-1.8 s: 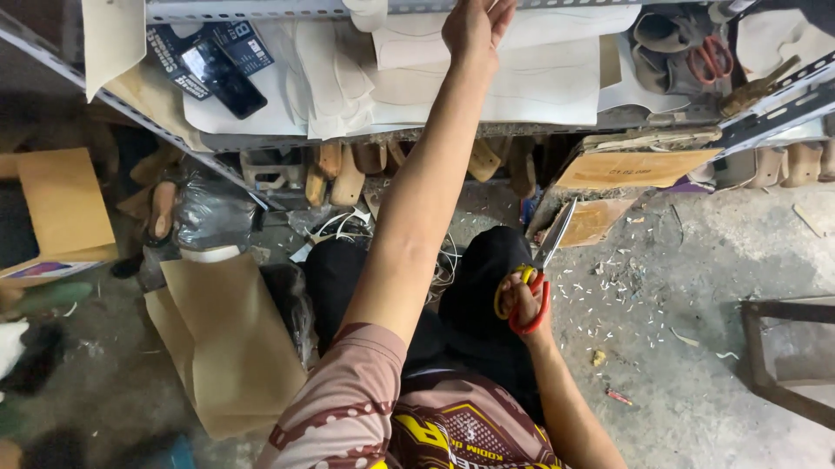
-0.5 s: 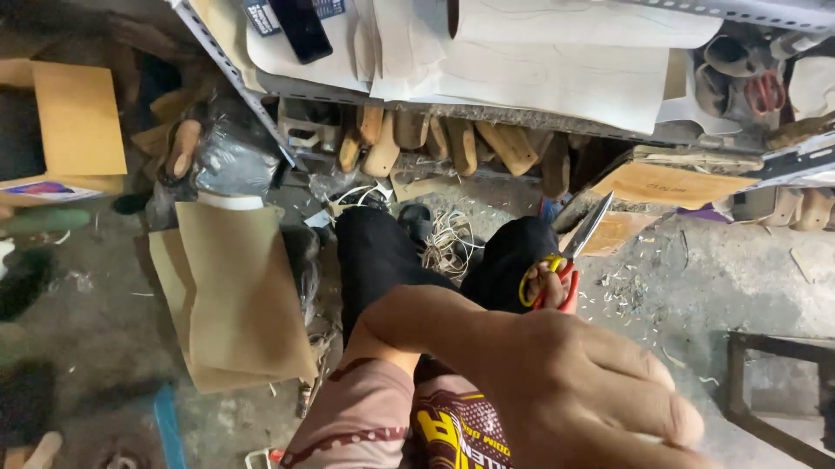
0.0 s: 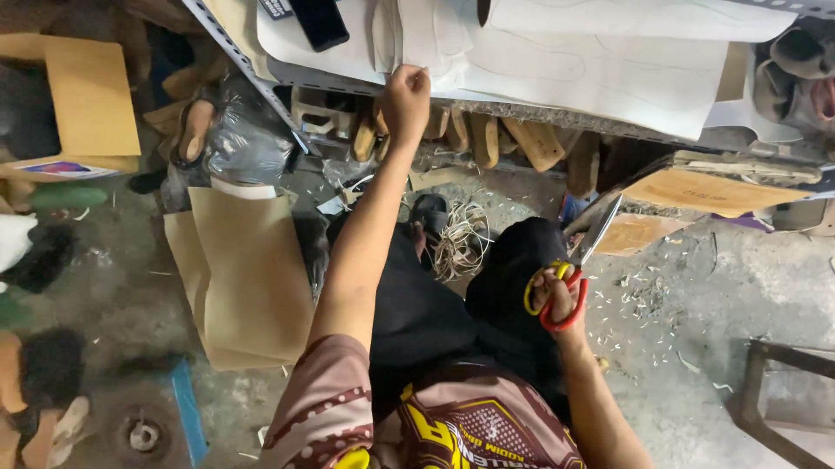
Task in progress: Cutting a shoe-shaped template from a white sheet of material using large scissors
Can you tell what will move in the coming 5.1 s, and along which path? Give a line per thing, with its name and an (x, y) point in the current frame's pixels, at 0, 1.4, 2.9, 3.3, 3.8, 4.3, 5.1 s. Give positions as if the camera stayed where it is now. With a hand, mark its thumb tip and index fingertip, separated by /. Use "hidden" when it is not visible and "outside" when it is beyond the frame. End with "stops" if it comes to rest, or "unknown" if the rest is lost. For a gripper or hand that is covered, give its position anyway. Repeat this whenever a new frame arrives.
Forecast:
large scissors with red and yellow handles: (573, 264) (542, 295) (526, 369) (528, 368) (530, 368) (536, 370) (541, 379)
white sheet with traced shoe outline: (420, 29) (488, 284) (448, 273) (439, 274) (447, 275) (453, 285) (454, 284)
left hand: (424, 72)/(424, 78) (496, 313)/(493, 310) (509, 300)/(484, 257) (506, 301)/(488, 265) (502, 301)/(493, 269) (512, 318)/(510, 288) (512, 333)/(513, 299)
right hand: (550, 275)/(546, 274) (506, 317)/(515, 310) (516, 388)/(491, 381) (521, 388)/(498, 378) (524, 385)/(497, 384) (531, 391)/(502, 383) (535, 408)/(507, 392)

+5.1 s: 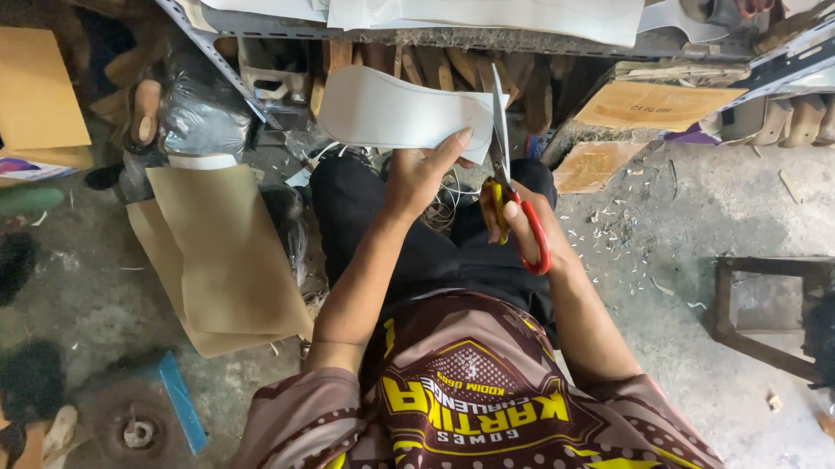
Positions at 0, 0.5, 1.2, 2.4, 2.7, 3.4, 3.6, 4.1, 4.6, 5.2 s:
large scissors with red and yellow handles: (505, 180) (506, 181) (499, 189) (497, 186) (493, 191) (494, 196) stops
white sheet with traced shoe outline: (410, 115) (408, 112) (417, 61) (412, 62) (411, 61) (419, 70) (419, 70) (414, 69) (423, 78) (418, 82)
left hand: (470, 137)/(468, 111) (469, 138)/(468, 118) (450, 111)/(442, 87) (445, 111)/(440, 94) (439, 113)/(435, 94) (445, 125)/(442, 109) (442, 126)/(442, 107) (415, 78)/(411, 57) (428, 91)/(427, 75) (424, 94)/(424, 76)
right hand: (502, 202)/(477, 210) (505, 200)/(485, 219) (503, 209)/(470, 216) (501, 203)/(475, 221) (496, 206)/(480, 234) (495, 214)/(480, 238) (496, 214)/(483, 234) (493, 219)/(487, 241) (497, 218)/(484, 236) (490, 220)/(484, 237)

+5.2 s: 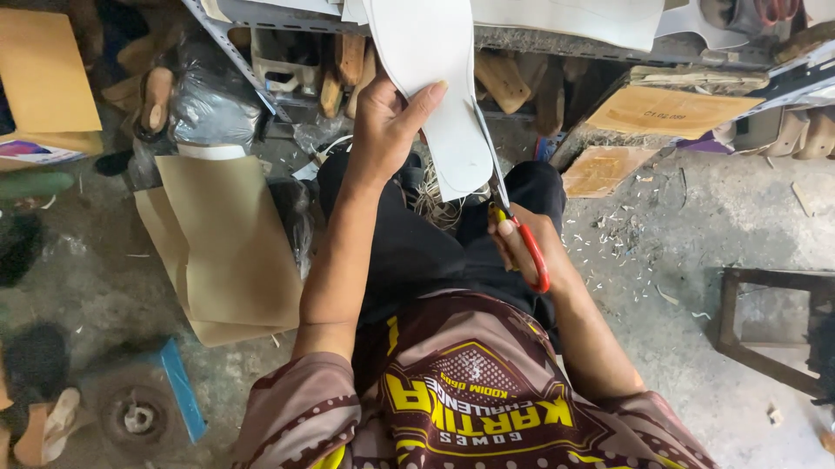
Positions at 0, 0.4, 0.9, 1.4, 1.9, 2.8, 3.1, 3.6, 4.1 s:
large scissors with red and yellow handles: (502, 202) (508, 199) (511, 209) (520, 216) (522, 219) (519, 193) (520, 181) (520, 176) (522, 186)
white sheet with traced shoe outline: (434, 78) (451, 89) (454, 95) (453, 98) (455, 101) (464, 121) (468, 133) (471, 136) (463, 136)
left hand: (440, 91)/(440, 72) (455, 108)/(458, 94) (463, 107)/(461, 101) (467, 115)/(462, 117) (472, 125)/(465, 117) (463, 110)/(464, 107) (473, 118)/(471, 121) (476, 117)/(474, 128) (468, 118)/(466, 125)
right hand: (500, 220)/(493, 237) (502, 214)/(488, 229) (500, 216)/(487, 244) (494, 214)/(497, 242) (480, 216)/(491, 246) (494, 216)/(502, 243) (495, 216)/(501, 236) (501, 218)/(504, 230) (508, 219)/(510, 222)

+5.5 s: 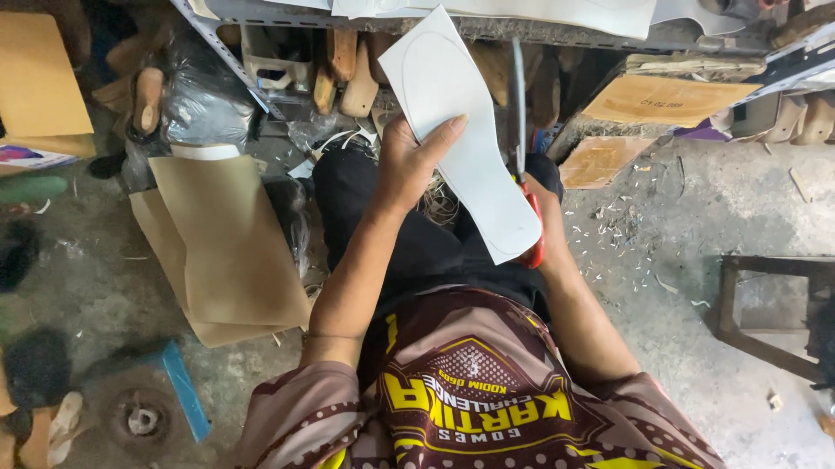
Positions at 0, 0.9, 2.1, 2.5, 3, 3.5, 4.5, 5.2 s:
white sheet with traced shoe outline: (459, 133) (460, 131) (469, 152) (466, 152) (466, 168) (458, 167) (429, 173) (430, 131)
left hand: (462, 120)/(462, 116) (457, 99)/(459, 89) (470, 119)/(469, 117) (471, 116)/(470, 120) (489, 127)/(477, 137) (486, 126)/(472, 140) (465, 143)/(452, 149) (484, 111)/(492, 98)
right hand: (505, 199)/(505, 205) (505, 205)/(503, 222) (511, 197)/(491, 212) (513, 193)/(488, 217) (517, 193)/(491, 204) (519, 186)/(494, 212) (527, 197)/(502, 213) (514, 188)/(483, 199)

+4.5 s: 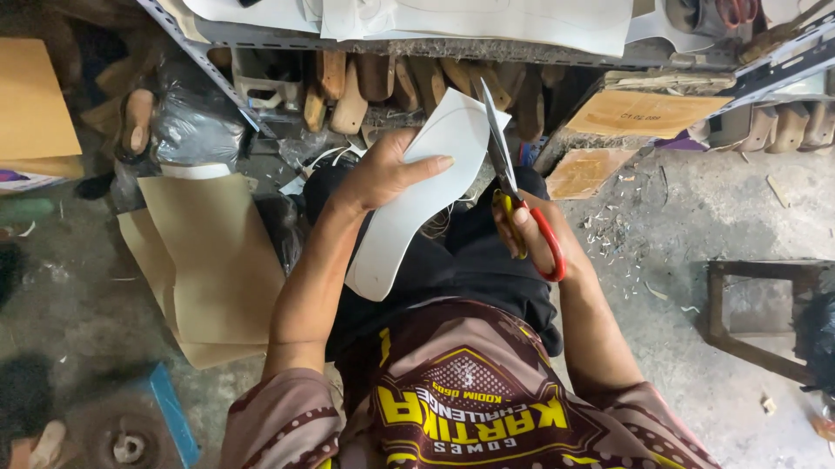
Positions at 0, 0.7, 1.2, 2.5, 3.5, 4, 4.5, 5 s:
white sheet with traced shoe outline: (420, 188) (420, 147) (410, 138) (392, 119) (392, 115) (388, 107) (381, 97) (382, 72)
left hand: (454, 158)/(442, 165) (471, 127)/(478, 115) (475, 124)/(466, 109) (476, 140)/(479, 148) (468, 139)/(476, 153) (462, 152)/(469, 162) (448, 154)/(459, 148) (429, 106)/(432, 103)
right hand: (516, 209)/(492, 225) (503, 201)/(473, 212) (503, 202)/(476, 203) (518, 213)/(491, 219) (520, 212)/(496, 223) (520, 221)/(496, 230) (516, 216)/(507, 240) (510, 223)/(484, 227)

